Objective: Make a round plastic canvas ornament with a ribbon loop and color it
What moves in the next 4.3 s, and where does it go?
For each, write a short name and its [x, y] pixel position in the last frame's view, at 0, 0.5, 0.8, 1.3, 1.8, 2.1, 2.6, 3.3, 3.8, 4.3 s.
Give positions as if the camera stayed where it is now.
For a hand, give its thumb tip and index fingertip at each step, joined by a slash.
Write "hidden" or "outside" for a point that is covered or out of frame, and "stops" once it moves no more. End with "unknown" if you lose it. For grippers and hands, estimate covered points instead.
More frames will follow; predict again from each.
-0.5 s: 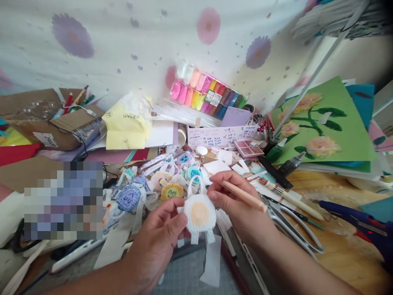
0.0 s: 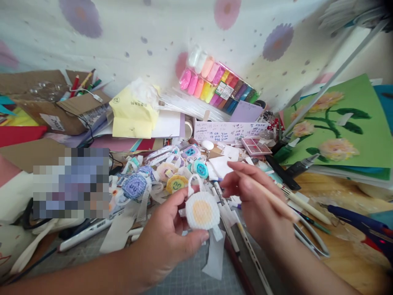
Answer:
peach marker pen: [267, 195] [257, 220] [258, 223] [265, 223] [265, 230] [263, 224] [266, 224] [259, 233] [258, 238] [284, 221]
left hand: [210, 230]/[199, 189] [210, 225]/[199, 190] [211, 228]/[202, 192] [209, 230]/[200, 192] [210, 231]/[201, 194] [211, 230]/[201, 193] [209, 229]/[202, 195] [210, 234]/[205, 198] [212, 235]/[207, 201] [211, 235]/[208, 201]
right hand: [241, 182]/[230, 168] [224, 210]/[233, 219] [224, 214]/[234, 226] [229, 213]/[241, 226] [225, 220]/[239, 237] [226, 216]/[241, 234] [229, 211]/[239, 224] [220, 218]/[225, 230] [222, 224]/[231, 238] [245, 200]/[253, 211]

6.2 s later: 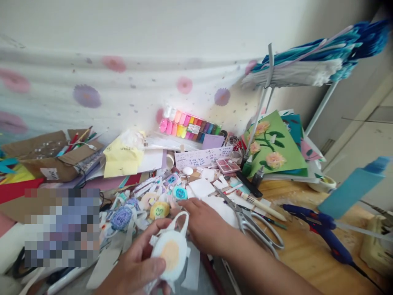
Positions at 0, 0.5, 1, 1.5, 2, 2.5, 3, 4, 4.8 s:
round white canvas ornament with peach center and ribbon loop: [170, 246] [160, 236] [156, 239] [157, 244] [157, 247] stops
peach marker pen: [174, 218] [161, 222] stops
large silver scissors: [243, 216] [242, 216] [235, 240] [216, 261] [207, 271] [211, 272] [212, 271] [209, 271] [209, 275]
right hand: [185, 226]/[173, 216] [252, 227]/[249, 210] [242, 256]/[237, 224] outside/[226, 240] outside/[213, 248] outside/[216, 254] outside/[218, 253] outside/[216, 252] outside/[216, 252]

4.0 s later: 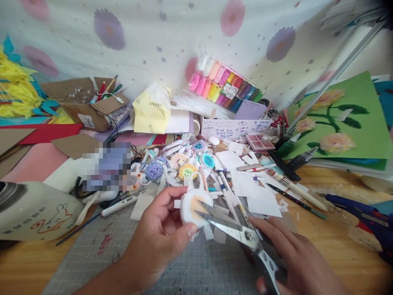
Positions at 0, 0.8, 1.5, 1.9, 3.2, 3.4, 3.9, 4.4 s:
round white canvas ornament with peach center and ribbon loop: [196, 207] [195, 206] [196, 201] [199, 202] [176, 179] [177, 181] [185, 187] [191, 194]
peach marker pen: [204, 182] [204, 182] [204, 182] [204, 182] [204, 182] [208, 203] hidden hidden
large silver scissors: [249, 238] [250, 242] [275, 209] [279, 203] stops
left hand: [196, 222]/[188, 194] [196, 219]/[184, 193] [195, 213]/[186, 186] [199, 214]/[184, 180] [178, 189]/[168, 169] [178, 188]/[169, 171] [181, 193]/[178, 173] [193, 205]/[181, 180]
right hand: [255, 271]/[251, 222] [254, 268]/[253, 223] [281, 223]/[283, 200] [285, 215]/[289, 200] [220, 195]/[207, 192] [205, 187]/[200, 188] [187, 218]/[181, 222] [186, 224]/[187, 221]

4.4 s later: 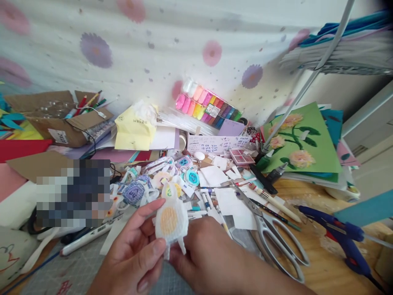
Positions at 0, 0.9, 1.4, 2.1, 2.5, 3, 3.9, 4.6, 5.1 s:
round white canvas ornament with peach center and ribbon loop: [171, 221] [174, 223] [176, 228] [176, 228] [176, 229] [177, 231] [175, 228] [177, 227] [175, 225]
peach marker pen: hidden [212, 212] [195, 229] [184, 235] [191, 229] [184, 232] [190, 233] [189, 240] [192, 238]
left hand: [171, 235]/[161, 205] [168, 238]/[165, 210] [173, 243]/[169, 215] [173, 243]/[170, 215] [174, 245]/[170, 215] [174, 245]/[171, 216] [169, 246]/[168, 215] [168, 248]/[168, 214] [169, 244]/[167, 213]
right hand: [165, 257]/[167, 252] [219, 212]/[207, 195] [192, 236]/[197, 235] [189, 246]/[191, 247] [191, 242]/[194, 242] [186, 244]/[187, 245] [189, 244]/[192, 245] [187, 247]/[191, 251] [190, 242]/[192, 249]

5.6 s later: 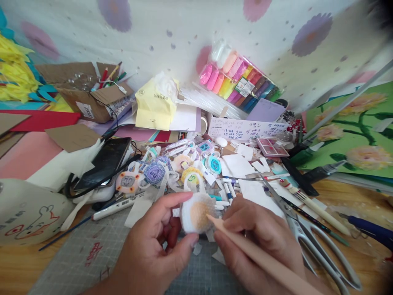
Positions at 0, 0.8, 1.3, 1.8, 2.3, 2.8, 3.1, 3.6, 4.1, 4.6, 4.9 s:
round white canvas ornament with peach center and ribbon loop: [198, 214] [198, 212] [198, 214] [200, 216] [203, 221] [205, 225] stops
peach marker pen: [265, 259] [282, 264] [273, 268] [277, 259] [273, 265] [258, 271] [272, 270] [263, 273] [261, 274] [274, 266] [280, 265]
left hand: [193, 230]/[190, 199] [194, 229]/[189, 198] [193, 230]/[189, 198] [194, 232]/[193, 201] [193, 237]/[196, 205] [194, 242]/[198, 209] stops
right hand: [222, 233]/[228, 244] [227, 229]/[235, 240] [222, 236]/[231, 249] [226, 228]/[233, 238] [220, 229]/[226, 237] [215, 241]/[222, 253] [221, 238]/[229, 250] [217, 247]/[223, 258] [215, 249]/[223, 264] [222, 236]/[229, 248] [225, 231]/[232, 245]

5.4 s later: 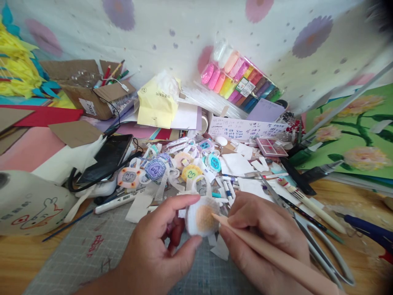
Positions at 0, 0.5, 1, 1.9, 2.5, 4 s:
peach marker pen: [276, 256] [258, 265] [268, 264] [279, 254] [263, 266] [271, 261]
right hand: [226, 225]/[235, 240] [218, 241]/[227, 259] [224, 237]/[235, 256] [226, 224]/[234, 233] [215, 236]/[222, 249] [223, 236]/[232, 249]

